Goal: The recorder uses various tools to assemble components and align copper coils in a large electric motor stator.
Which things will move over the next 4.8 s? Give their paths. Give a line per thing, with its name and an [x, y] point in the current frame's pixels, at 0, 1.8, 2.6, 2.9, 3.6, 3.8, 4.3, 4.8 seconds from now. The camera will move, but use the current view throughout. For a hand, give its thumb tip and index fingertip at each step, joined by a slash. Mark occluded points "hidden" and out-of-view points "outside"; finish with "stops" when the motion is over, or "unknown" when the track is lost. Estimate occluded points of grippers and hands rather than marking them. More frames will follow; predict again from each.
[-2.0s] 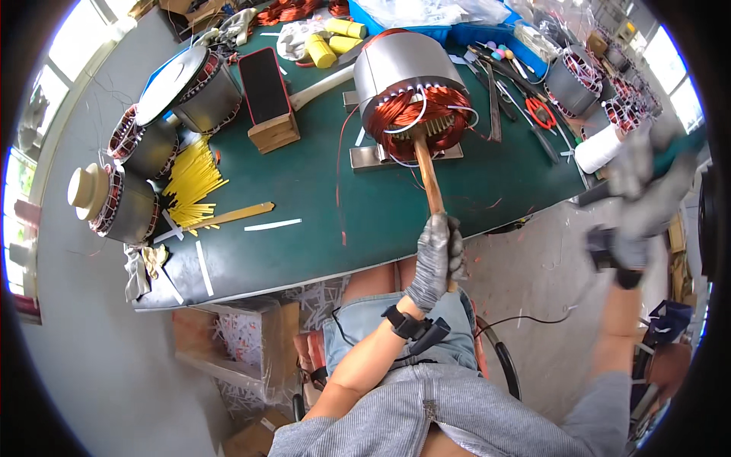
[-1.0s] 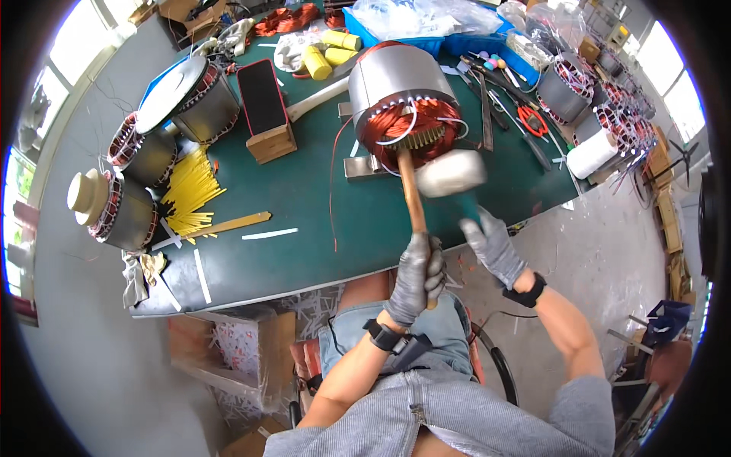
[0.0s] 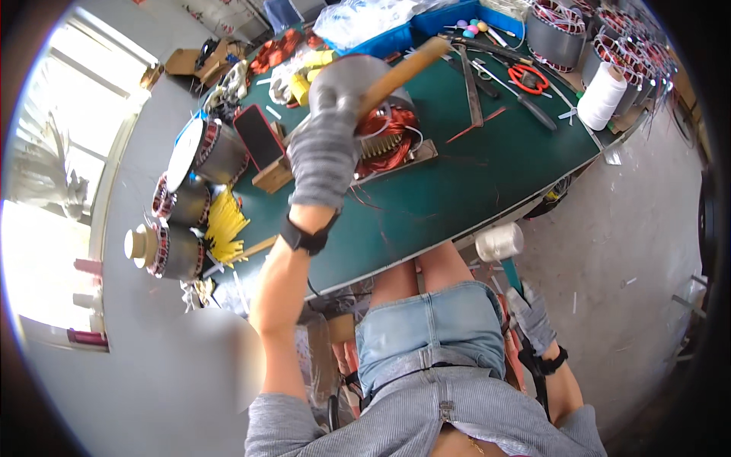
large steel stator with copper coils: [368, 112] [322, 124] [322, 124] [322, 124] [322, 124] [322, 124] [353, 112] [346, 109]
wooden stick: [383, 89] [417, 213] [376, 221] [418, 207] [412, 217] [377, 233] [304, 111] [373, 110]
white-headed mallet with green handle: [513, 280] [467, 187] [621, 142] outside [455, 188] [489, 154] [407, 79] [446, 174]
left hand: [363, 138]/[345, 95] [416, 228]/[442, 239] [379, 237]/[397, 254] [424, 218]/[451, 231] [408, 236]/[435, 248] [384, 263]/[388, 254] [337, 150]/[302, 126] [345, 147]/[334, 107]
right hand: [508, 297]/[508, 298] [483, 214]/[484, 202] [562, 152]/[528, 156] [566, 62]/[558, 66] [484, 206]/[474, 198] [491, 176]/[490, 172] [403, 99]/[392, 88] [447, 174]/[438, 180]

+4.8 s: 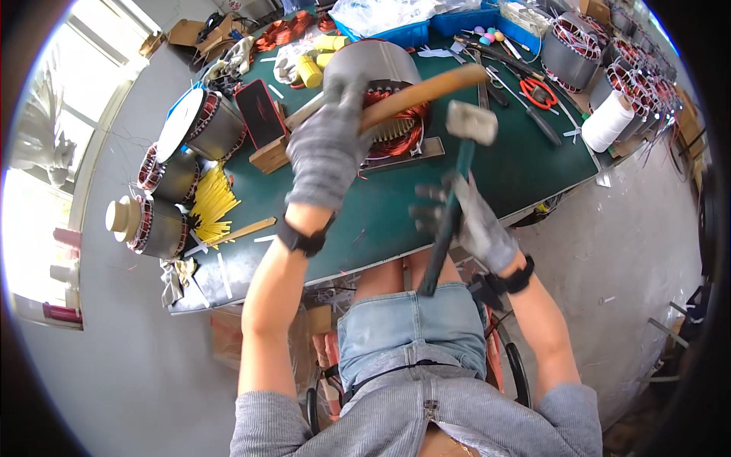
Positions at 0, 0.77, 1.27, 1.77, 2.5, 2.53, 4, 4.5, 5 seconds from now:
wooden stick: [400, 103] [437, 203] [427, 208] [430, 207] [314, 105] [314, 106] [416, 203] [432, 199] [429, 204]
white-headed mallet with green handle: [459, 177] hidden [670, 103] [569, 147] [419, 74] [421, 73] [650, 92] [561, 134] [476, 172]
left hand: [364, 135]/[361, 93] [435, 216]/[462, 233] [430, 214]/[455, 234] [424, 222]/[449, 240] [362, 136]/[333, 124] [359, 139]/[330, 126] [420, 216]/[445, 227] [433, 208]/[461, 221] [430, 215]/[455, 229]
right hand: [462, 178]/[450, 182] [652, 47]/[636, 31] [610, 107]/[601, 91] [533, 167]/[517, 156] [420, 105]/[424, 87] [419, 108]/[422, 92] [582, 136]/[566, 137] [505, 185]/[505, 173] [511, 187]/[515, 173]

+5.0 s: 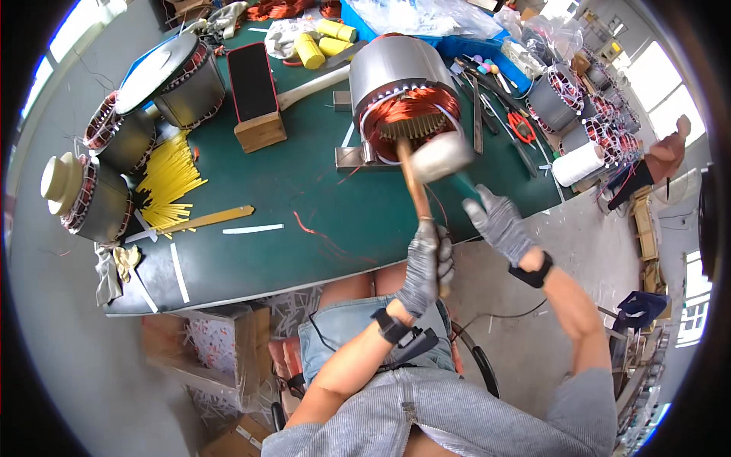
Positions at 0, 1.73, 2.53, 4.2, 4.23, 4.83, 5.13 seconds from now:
wooden stick: [421, 211] [482, 280] [498, 252] [521, 194] [522, 186] [501, 162] [514, 150]
white-headed mallet with green handle: [466, 186] [499, 276] [508, 227] [501, 159] [501, 147] [490, 125] [502, 113]
left hand: [424, 222]/[443, 237] [472, 307]/[468, 294] [273, 266]/[271, 250] [445, 125]/[442, 109] [473, 138]/[472, 120] [415, 213]/[405, 213] [409, 207]/[402, 208]
right hand: [499, 204]/[501, 192] [470, 300]/[475, 278] [494, 244]/[496, 235] [507, 166]/[510, 155] [509, 153]/[512, 141] [478, 134]/[473, 129] [491, 126]/[490, 123]

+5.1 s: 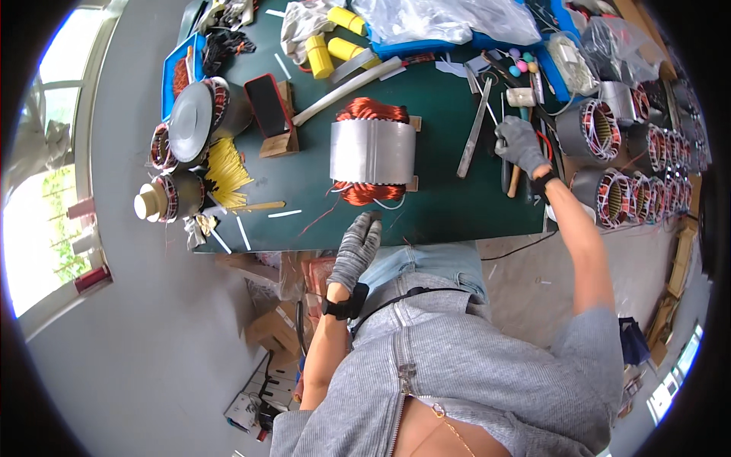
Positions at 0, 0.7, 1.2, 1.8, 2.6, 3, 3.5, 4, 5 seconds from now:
large steel stator with copper coils: [372, 152] [381, 152] [370, 165] [370, 156] [357, 157] [359, 165] [365, 164] stops
thin metal pick tool: hidden hidden hidden hidden hidden hidden [475, 173] [366, 110] [294, 115]
metal cradle stand: [380, 153] [374, 154] [369, 162] [364, 166] stops
left hand: [376, 225]/[376, 219] [344, 190]/[347, 174] [316, 143]/[324, 132] [299, 205]/[276, 190] [316, 181]/[323, 164] [316, 157]/[340, 150] [229, 246]/[211, 226] [376, 161]/[368, 136] [413, 165]/[400, 133]
right hand: [501, 140]/[502, 136] [417, 109]/[421, 110] [424, 189]/[430, 182] [478, 191]/[471, 187] [388, 185]/[397, 187] [383, 144]/[391, 151] [577, 171]/[537, 203] [351, 47]/[376, 95] [262, 32]/[291, 70]

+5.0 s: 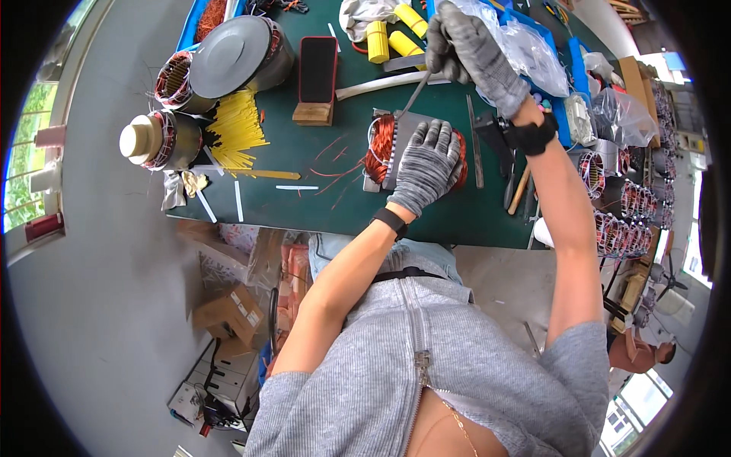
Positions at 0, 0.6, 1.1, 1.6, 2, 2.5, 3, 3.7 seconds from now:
thin metal pick tool: [424, 82] [366, 84] [405, 81] [357, 93] [446, 70] [445, 223] [489, 147] [475, 94]
left hand: [456, 165]/[451, 135] [461, 175]/[457, 142] [459, 174]/[457, 140] [465, 177]/[462, 147] [448, 177]/[451, 142] [372, 179]/[374, 164] [343, 170]/[336, 168] [414, 140]/[411, 118]
right hand: [446, 2]/[436, 44] [319, 38]/[348, 66] [407, 7]/[416, 46] [311, 67]/[324, 64] [446, 59]/[444, 34] [444, 190]/[441, 206] [497, 129]/[481, 162] [482, 28]/[468, 66]

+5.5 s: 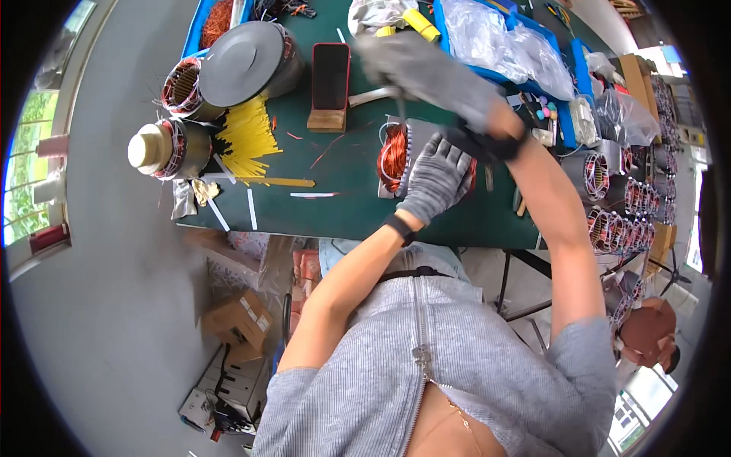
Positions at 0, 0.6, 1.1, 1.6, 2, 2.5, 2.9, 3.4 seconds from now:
thin metal pick tool: [400, 101] [465, 227] [528, 177] [488, 145] [515, 156] [470, 138] [435, 149] [502, 143]
left hand: [468, 178]/[466, 155] [387, 170]/[390, 167] [398, 140]/[391, 126] [431, 146]/[432, 126] [428, 146]/[430, 125] [476, 173]/[475, 147] [482, 176]/[481, 160] [449, 185]/[455, 176]
right hand: [373, 52]/[391, 75] [462, 189]/[453, 196] [566, 146]/[532, 164] [487, 142]/[488, 132] [568, 129]/[536, 149] [505, 100]/[466, 122] [435, 129]/[431, 140] [535, 124]/[513, 122]

